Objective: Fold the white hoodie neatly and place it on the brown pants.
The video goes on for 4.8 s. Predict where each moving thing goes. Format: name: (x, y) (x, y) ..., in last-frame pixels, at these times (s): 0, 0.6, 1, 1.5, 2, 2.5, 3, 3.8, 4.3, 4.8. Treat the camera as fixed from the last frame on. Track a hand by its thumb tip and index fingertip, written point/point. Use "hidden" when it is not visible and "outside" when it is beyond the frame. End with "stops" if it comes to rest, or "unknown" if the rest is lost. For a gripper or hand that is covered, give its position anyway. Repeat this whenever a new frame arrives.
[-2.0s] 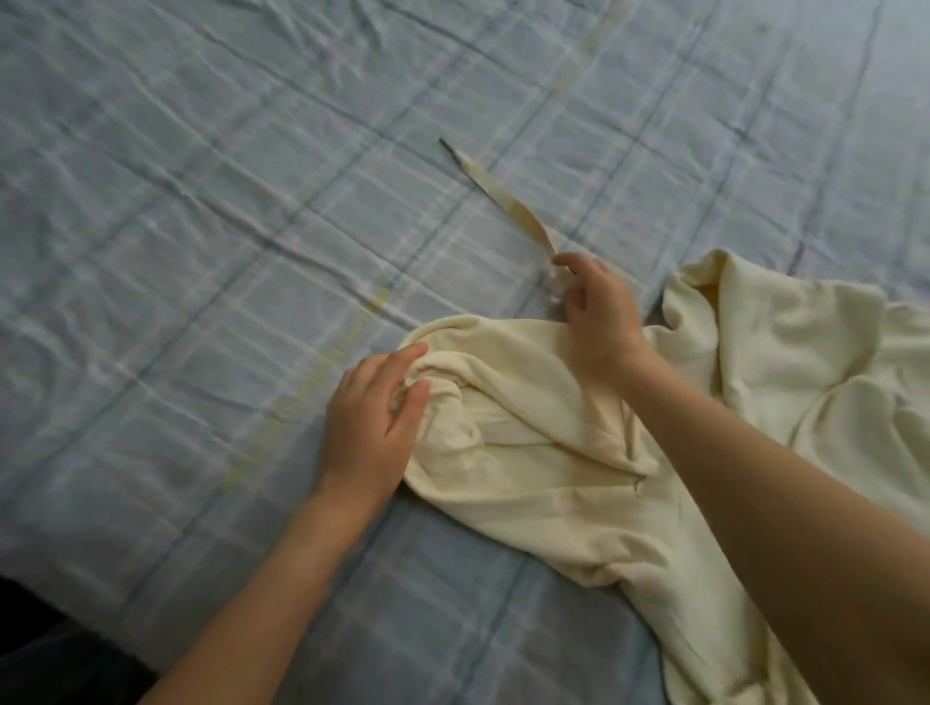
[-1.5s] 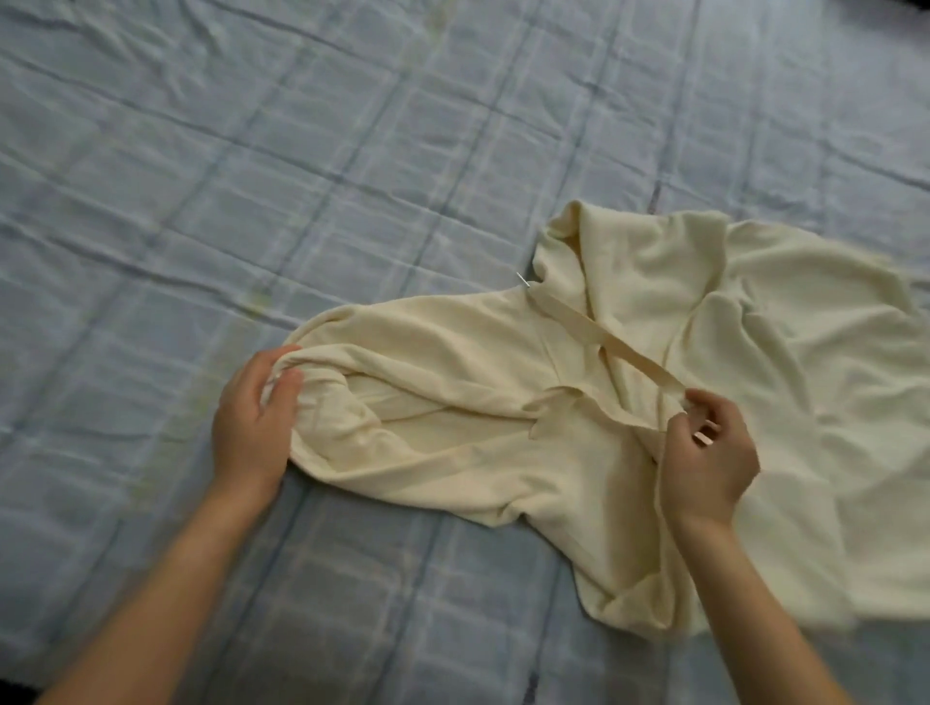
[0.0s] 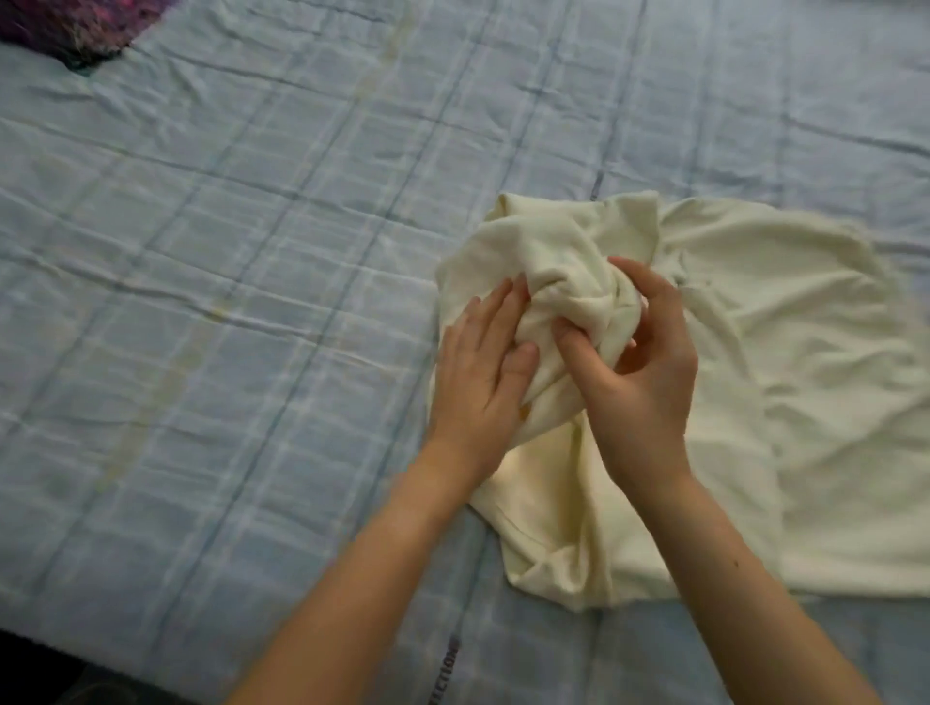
cream-white hoodie: (683, 400) (780, 401) (748, 410) (740, 408) (759, 389) (714, 387) (682, 390) (895, 441) (855, 442) (868, 424)
left hand: (526, 342)/(520, 283) (778, 388)/(759, 338) (668, 387)/(653, 342) (614, 313)/(603, 275) (548, 336)/(528, 280) (547, 359)/(552, 304) (486, 334)/(511, 271) outside outside/(889, 272) (904, 335)/(902, 287)
right hand: (562, 327)/(606, 268) (824, 381)/(860, 332) (726, 384)/(720, 341) (669, 364)/(668, 318) (587, 422)/(600, 374) (513, 521)/(566, 448) (539, 541)/(540, 455) outside outside outside

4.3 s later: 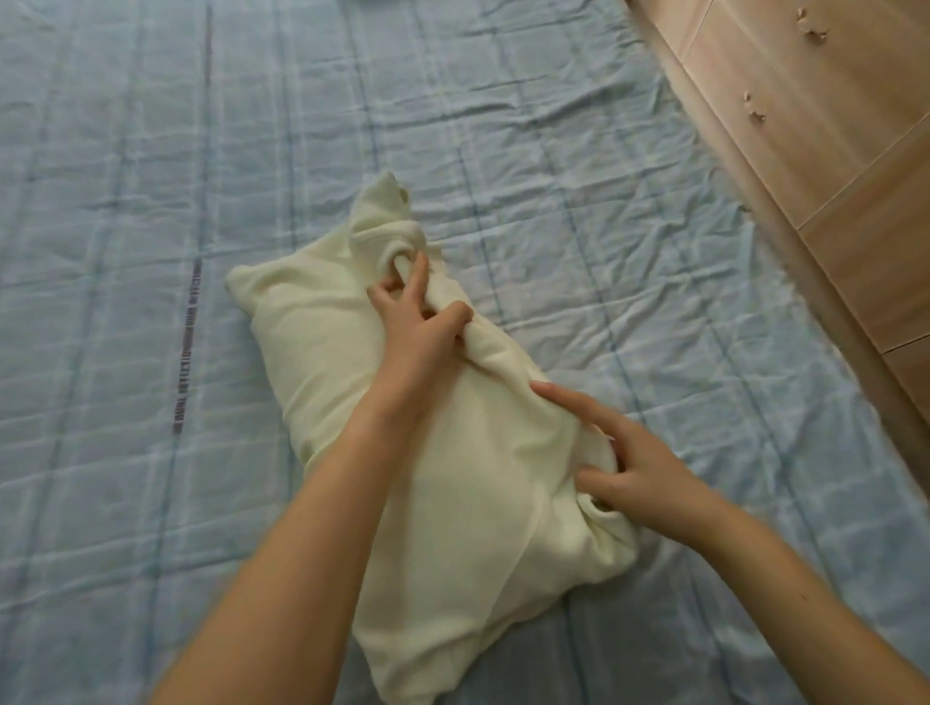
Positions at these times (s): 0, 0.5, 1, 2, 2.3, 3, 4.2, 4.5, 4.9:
cream-white hoodie: (443, 443) (433, 426) (436, 420) (423, 420) (424, 411) (420, 431) (384, 593) (354, 670) (328, 483)
left hand: (462, 308)/(426, 256) (436, 319)/(426, 271) (402, 373)/(387, 336) (389, 399)/(379, 348) (324, 458)/(299, 426) (385, 567)/(360, 550) outside outside (191, 506)/(119, 432)
right hand: (586, 484)/(533, 391) (537, 398)/(523, 327) (453, 403)/(455, 353) (453, 434)/(457, 383) (353, 608)/(390, 504) (490, 451)/(499, 384) outside/(537, 644) outside/(556, 674) (488, 456)/(529, 366)

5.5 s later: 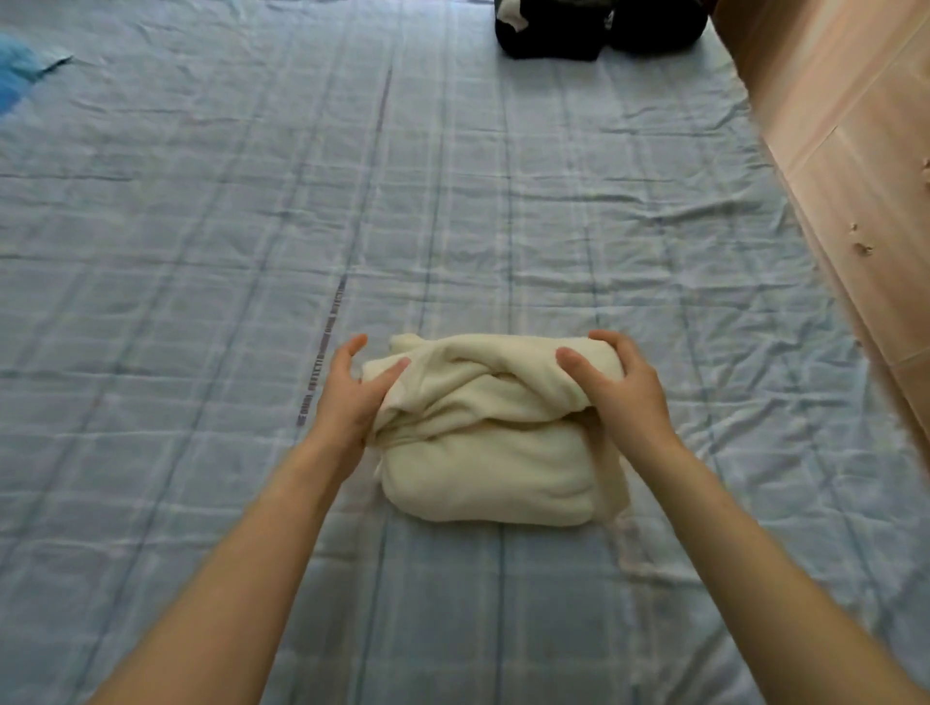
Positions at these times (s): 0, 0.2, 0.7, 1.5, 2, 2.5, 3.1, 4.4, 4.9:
cream-white hoodie: (497, 429) (495, 398) (493, 392) (496, 439) (496, 452) (491, 450) (498, 441) (497, 440) (493, 433)
left hand: (403, 357)/(373, 339) (350, 342)/(376, 324) (429, 340)/(409, 309) (444, 410)/(414, 368) (445, 440)/(414, 381) (421, 410)/(388, 367) (465, 413)/(455, 373) (454, 387)/(466, 354) (422, 445)/(399, 403)
right hand: (564, 346)/(584, 332) (609, 347)/(614, 311) (547, 334)/(609, 293) (562, 410)/(612, 359) (561, 456)/(584, 382) (497, 425)/(498, 378) (548, 403)/(550, 374) (520, 422)/(527, 384) (577, 456)/(599, 397)

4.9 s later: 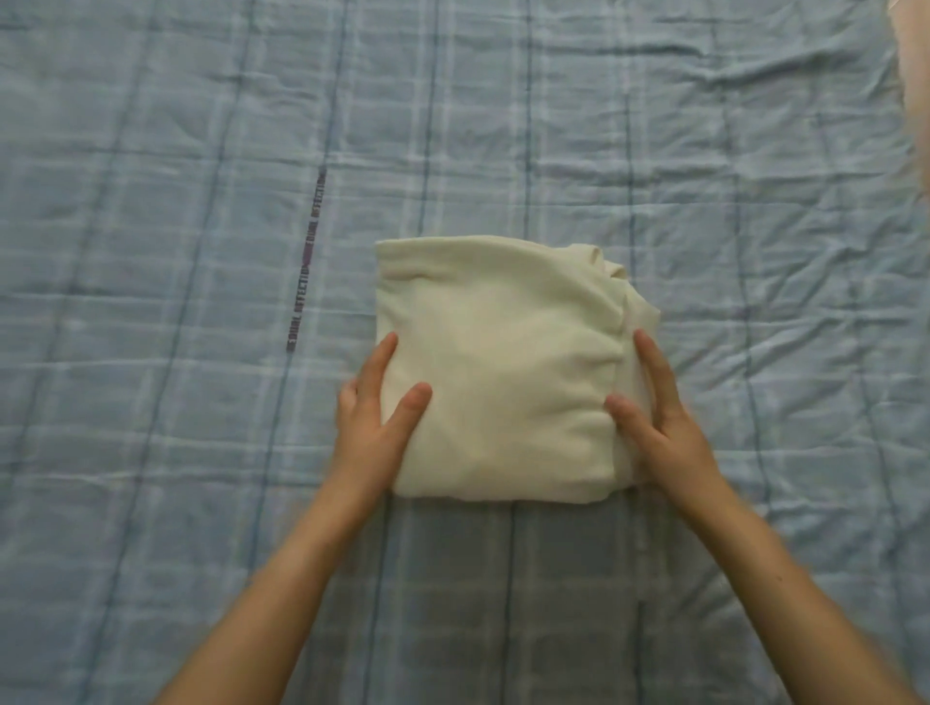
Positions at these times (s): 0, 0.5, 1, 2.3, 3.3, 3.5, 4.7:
cream-white hoodie: (509, 372) (505, 415) hidden hidden hidden hidden outside
left hand: (428, 388)/(399, 336) (436, 425)/(403, 354) unknown
right hand: (604, 398)/(635, 330) (578, 453)/(622, 366) unknown

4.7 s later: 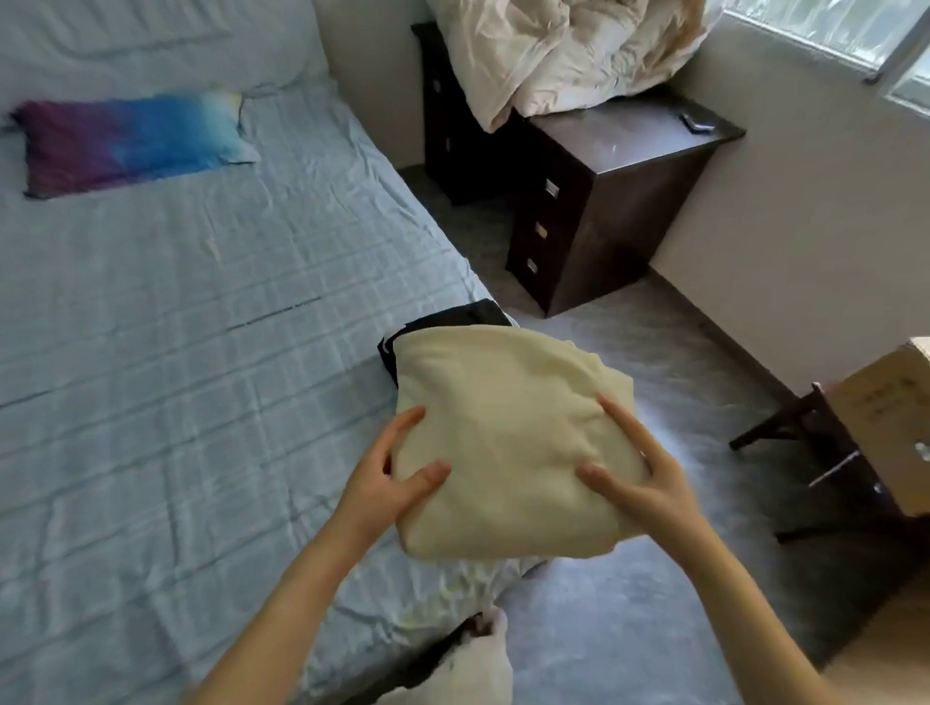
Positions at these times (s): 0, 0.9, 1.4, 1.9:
cream-white hoodie: (511, 443) (467, 336) (463, 340) (456, 350)
left hand: (444, 467)/(426, 411) (452, 361)/(423, 336) (442, 367)/(410, 349) (453, 367)/(439, 348)
right hand: (577, 466)/(606, 395) (501, 341)/(498, 308) (498, 343)/(492, 308) (465, 357)/(453, 342)

